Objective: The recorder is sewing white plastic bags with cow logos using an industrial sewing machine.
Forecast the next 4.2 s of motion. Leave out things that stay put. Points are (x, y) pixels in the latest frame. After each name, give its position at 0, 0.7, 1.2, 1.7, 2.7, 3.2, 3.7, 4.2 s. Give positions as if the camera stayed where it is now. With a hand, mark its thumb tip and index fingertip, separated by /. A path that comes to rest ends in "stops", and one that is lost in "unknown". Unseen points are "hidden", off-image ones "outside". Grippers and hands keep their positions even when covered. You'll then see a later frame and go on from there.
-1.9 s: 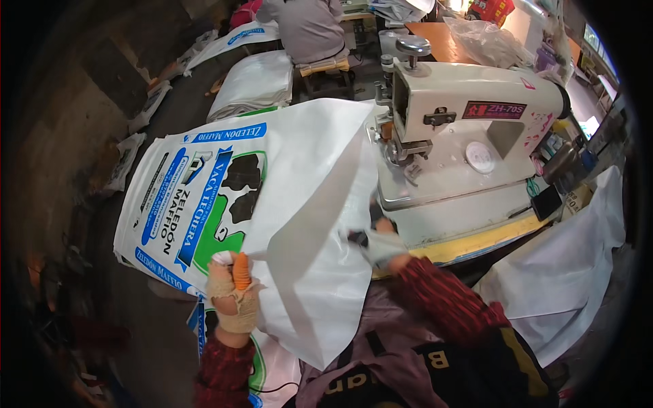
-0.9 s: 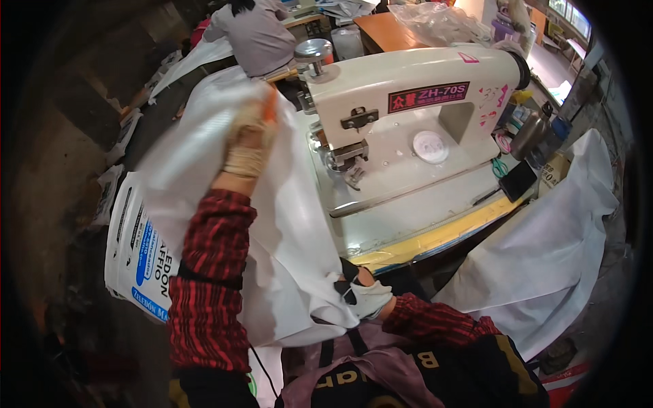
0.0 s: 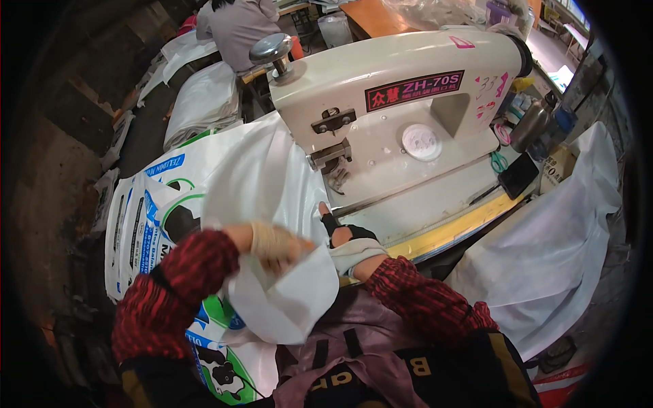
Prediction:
white plastic bag with cow logo: (245, 219) (234, 234) (223, 239) (228, 229) (237, 228) (231, 214) (223, 223) (246, 219)
left hand: (290, 256)/(291, 257) (277, 359)/(285, 344) (258, 346)/(258, 336) (325, 365)/(321, 352) (366, 347)/(361, 344) (347, 335)/(348, 326) (326, 358)/(321, 354) (356, 350)/(351, 346)
right hand: (329, 252)/(329, 218) (330, 225)/(332, 201) (331, 260)/(334, 240) (334, 261)/(335, 231) (327, 247)/(326, 216) (334, 264)/(335, 241) (334, 242)/(333, 212) (333, 263)/(330, 230)

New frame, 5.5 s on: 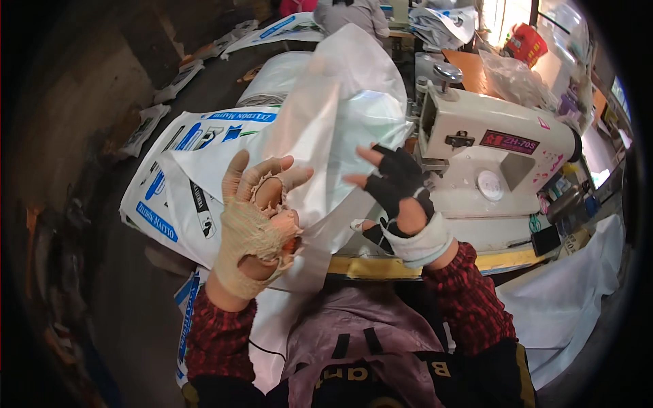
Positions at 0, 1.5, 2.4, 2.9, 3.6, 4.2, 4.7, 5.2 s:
white plastic bag with cow logo: (306, 153) (149, 295) (226, 336) (238, 339) (239, 324) stops
white plastic bag with cow logo: (173, 199) (173, 199) (173, 199) (173, 199) (260, 179) (241, 163) (236, 202) (355, 205)
left hand: (290, 227)/(293, 220) (94, 365)/(100, 364) outside (282, 391)/(275, 391) (306, 218)/(300, 224) (204, 209)/(202, 223) (293, 250)/(276, 237) (313, 108)/(310, 96)
right hand: (370, 212)/(358, 177) (312, 126)/(320, 120) (317, 284)/(322, 280) (316, 276)/(321, 269) (333, 286)/(330, 283) (356, 251)/(358, 245) (350, 218)/(348, 204) (395, 253)/(384, 254)

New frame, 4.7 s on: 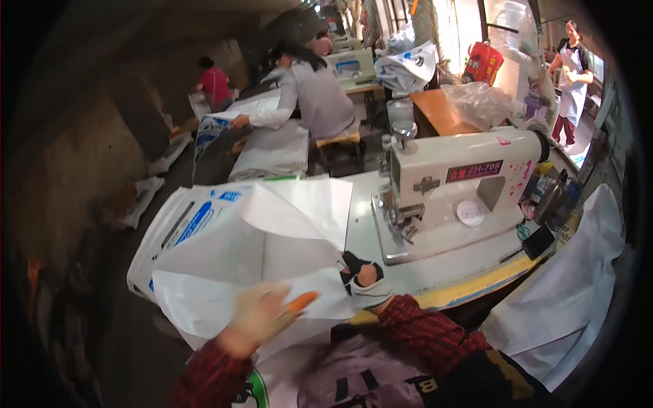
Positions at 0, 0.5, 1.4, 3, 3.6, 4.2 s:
white plastic bag with cow logo: (250, 265) (304, 270) (311, 252) (313, 260) (325, 250) (316, 227)
left hand: (299, 303)/(283, 294) (299, 184)/(296, 174) (371, 273)/(356, 272) (412, 375)/(409, 370) (411, 331)/(407, 328) (361, 276)/(359, 272)
right hand: (346, 271)/(343, 259) (393, 295)/(383, 297) (404, 284)/(403, 263) (395, 302)/(396, 277) (400, 310)/(401, 284) (399, 268)/(404, 250)

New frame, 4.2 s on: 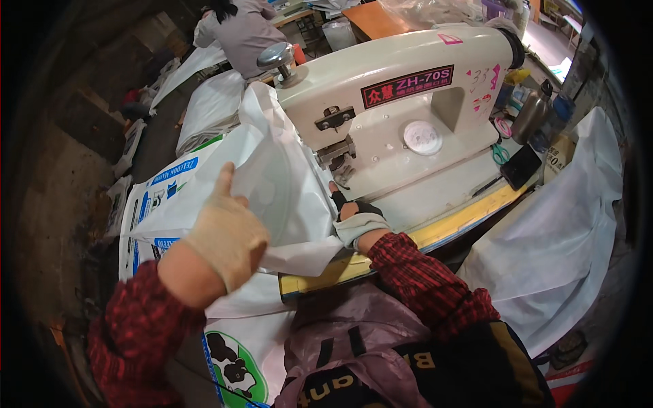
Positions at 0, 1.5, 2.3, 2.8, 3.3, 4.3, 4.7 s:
white plastic bag with cow logo: (240, 194) (222, 170) (128, 286) (147, 285) (151, 378) (214, 391) (212, 402)
left hand: (257, 267)/(257, 261) (344, 226)/(339, 222) (154, 306)/(150, 296) (207, 308)/(218, 307) outside outside outside
right hand: (340, 221)/(344, 197) (353, 222)/(360, 221) (274, 223)/(257, 207) outside (235, 146)/(234, 138) (289, 287)/(294, 276) (280, 296)/(293, 298)

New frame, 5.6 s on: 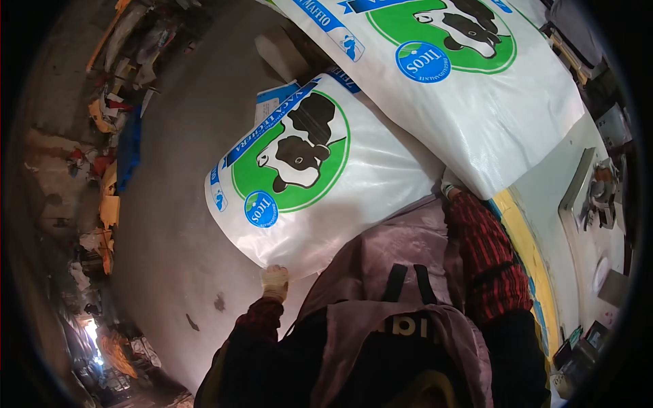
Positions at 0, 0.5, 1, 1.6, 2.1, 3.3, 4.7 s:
white plastic bag with cow logo: (316, 168) (316, 170) (393, 223) stops
white plastic bag with cow logo: (459, 51) (459, 51) (459, 51) (458, 42) (467, 65) (504, 97) (498, 89)
left hand: (284, 276)/(283, 270) (281, 274)/(279, 270) (413, 173)/(406, 167) (515, 124)/(500, 130) (488, 13)/(482, 20) unknown
right hand: (432, 170)/(441, 168) (436, 172)/(447, 170) (435, 206)/(445, 203) (539, 178)/(534, 170) (524, 209)/(524, 208) (513, 248)/(515, 238) (538, 236)/(551, 219)

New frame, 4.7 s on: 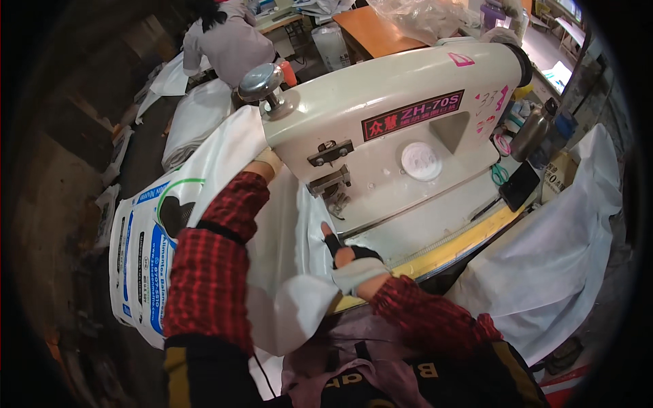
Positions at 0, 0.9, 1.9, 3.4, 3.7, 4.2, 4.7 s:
white plastic bag with cow logo: (245, 230) (233, 231) (250, 259) (246, 256) (253, 264) (240, 235) (221, 218)
left hand: (300, 152)/(288, 151) (243, 315)/(241, 305) (379, 365)/(374, 358) (330, 372)/(331, 362) (357, 371)/(354, 365) (362, 308)/(358, 306) (260, 221)/(259, 216)
right hand: (345, 269)/(343, 241) (336, 237)/(344, 235) (335, 278)/(342, 269) (338, 270)/(341, 242) (352, 291)/(349, 284) (345, 259)/(354, 258) (345, 245)/(349, 251)

